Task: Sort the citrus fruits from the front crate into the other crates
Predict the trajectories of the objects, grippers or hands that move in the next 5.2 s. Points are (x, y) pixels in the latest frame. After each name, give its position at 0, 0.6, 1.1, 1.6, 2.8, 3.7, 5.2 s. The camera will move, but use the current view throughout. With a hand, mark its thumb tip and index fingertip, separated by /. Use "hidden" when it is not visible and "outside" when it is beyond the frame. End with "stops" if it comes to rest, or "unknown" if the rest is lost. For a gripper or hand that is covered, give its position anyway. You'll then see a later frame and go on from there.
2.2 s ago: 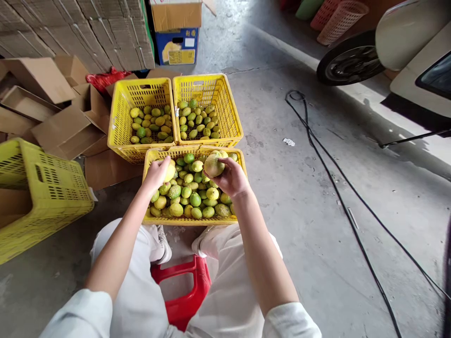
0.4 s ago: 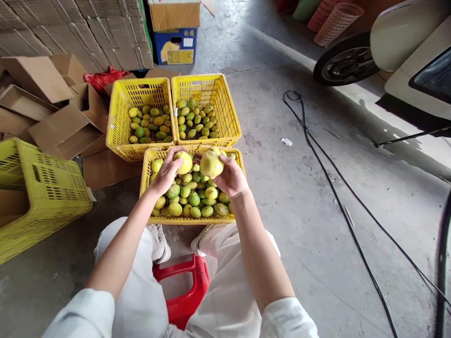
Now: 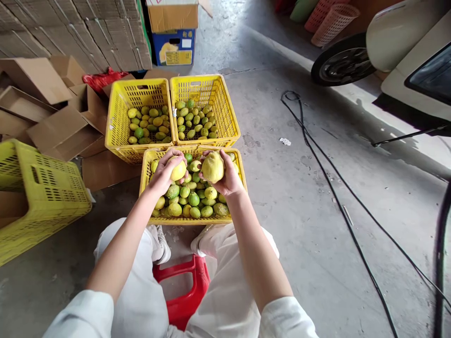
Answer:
large yellow-green pointed lemon: (213, 167) (208, 168) (206, 165) (213, 172) (209, 176) (213, 168) (210, 167)
left hand: (189, 156)/(182, 160) (188, 157)/(178, 156) (183, 153)/(178, 158) (187, 157)/(181, 162) (180, 153)/(180, 159) (179, 156)/(181, 155) (179, 151)/(178, 151)
right hand: (212, 149)/(206, 153) (208, 154)/(207, 152) (212, 148)/(208, 153) (212, 153)/(211, 160) (207, 161)/(207, 167) (221, 154)/(213, 157) (216, 159)/(217, 157)

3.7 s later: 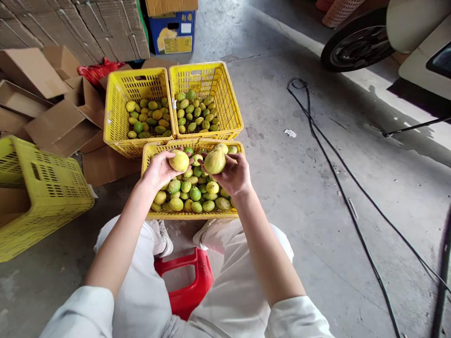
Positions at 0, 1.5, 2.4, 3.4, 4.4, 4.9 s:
large yellow-green pointed lemon: (215, 161) (211, 161) (221, 157) (223, 155) (217, 161) (215, 162)
left hand: (178, 150)/(181, 149) (179, 144)/(177, 144) (173, 138)/(173, 149) (172, 144)/(178, 142) (179, 144)/(177, 146) (180, 146)/(174, 149)
right hand: (223, 147)/(214, 150) (217, 152)/(218, 150) (222, 146)/(221, 147) (227, 144)/(221, 143) (208, 155)/(211, 153) (206, 157)/(207, 154)

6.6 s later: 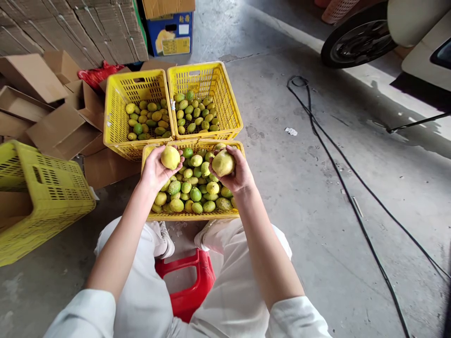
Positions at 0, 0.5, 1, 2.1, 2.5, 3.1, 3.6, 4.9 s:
large yellow-green pointed lemon: (223, 163) (229, 152) (232, 153) (232, 153) (232, 155) (232, 153) (228, 156) (227, 146)
left hand: (168, 144)/(171, 145) (176, 145)/(168, 148) (164, 143)/(164, 145) (184, 146)/(175, 149) (173, 146)/(175, 146) (171, 150)/(173, 145) (173, 144)/(171, 151) (188, 160)/(181, 153)
right hand: (223, 143)/(224, 150) (236, 141)/(228, 142) (239, 145)/(233, 141) (240, 141)/(237, 140) (238, 145)/(236, 138) (239, 138)/(234, 142) (231, 139)/(229, 142) (238, 137)/(230, 133)

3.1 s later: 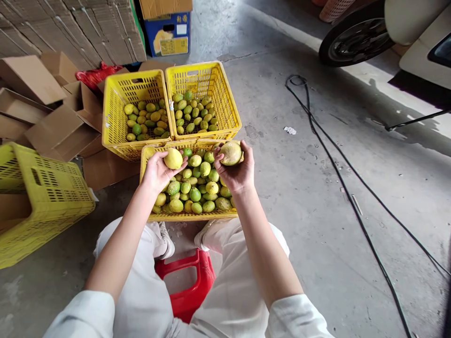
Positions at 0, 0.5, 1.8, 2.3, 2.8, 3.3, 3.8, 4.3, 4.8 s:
small yellow lemon: (173, 159) (168, 162) (176, 162) (177, 159) (173, 163) (178, 163) (169, 164) (165, 169) (158, 171)
large yellow-green pointed lemon: (230, 153) (226, 155) (225, 146) (223, 154) (229, 154) (223, 148) (222, 156) (219, 162) (191, 166)
left hand: (169, 151)/(171, 146) (171, 145)/(170, 151) (186, 161)/(179, 153) (175, 146)/(177, 147) (182, 146)/(176, 152) (187, 150)/(178, 154) (178, 152)/(172, 153) (167, 156)/(166, 158) (158, 158)/(157, 160)
right hand: (236, 138)/(232, 142) (228, 138)/(227, 142) (236, 137)/(228, 133) (231, 136)/(224, 139) (235, 136)/(234, 141) (230, 140)/(229, 135) (227, 137)/(220, 143) (224, 154)/(220, 152) (195, 159)/(191, 158)

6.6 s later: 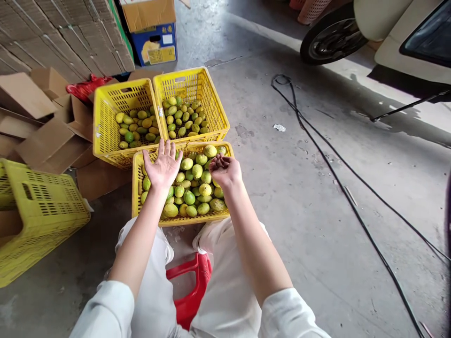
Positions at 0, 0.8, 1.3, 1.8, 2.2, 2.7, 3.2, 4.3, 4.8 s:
large pale yellow-green lemon: hidden (188, 165) (191, 158) (159, 157) (170, 166) (164, 168) stops
large green lemon: hidden hidden (209, 158) (185, 168) (190, 163) (197, 161) (198, 158) (191, 158) (191, 159)
left hand: (146, 141)/(163, 132) (201, 176)/(195, 165) (198, 163)/(187, 153) (158, 161)/(152, 156) (165, 164)/(161, 164) (158, 152)/(165, 159) (155, 155)/(162, 156) (164, 153)/(166, 158) (165, 155)/(163, 158)
right hand: (218, 157)/(225, 153) (227, 155)/(234, 151) (205, 148)/(210, 146) (178, 159)/(181, 154) (186, 139)/(183, 153) (196, 140)/(186, 153) (203, 133)/(190, 150) (186, 149)/(188, 143) (187, 148)/(188, 148)

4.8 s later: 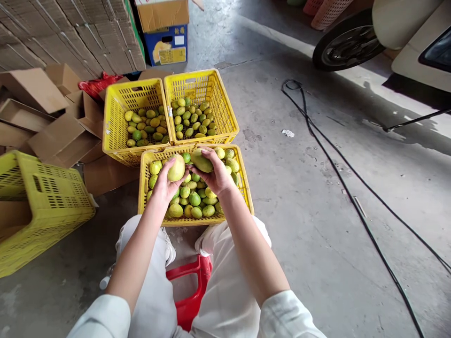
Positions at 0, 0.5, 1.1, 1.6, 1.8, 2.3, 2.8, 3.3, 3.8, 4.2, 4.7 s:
left hand: (176, 155)/(173, 158) (169, 155)/(172, 161) (168, 156)/(181, 158) (177, 156)/(180, 157) (169, 150)/(178, 157) (176, 154)/(179, 155) (165, 153)/(174, 157) (165, 158)/(171, 158) (177, 155)/(175, 157) (175, 153)/(174, 157) (174, 154)/(175, 155)
right hand: (198, 149)/(200, 149) (196, 149)/(199, 150) (205, 137)/(200, 145) (202, 141)/(199, 152) (196, 149)/(200, 151) (200, 141)/(199, 151) (195, 142)/(199, 150) (203, 139)/(198, 150) (199, 142)/(195, 155) (202, 141)/(199, 152) (192, 147)/(196, 153)

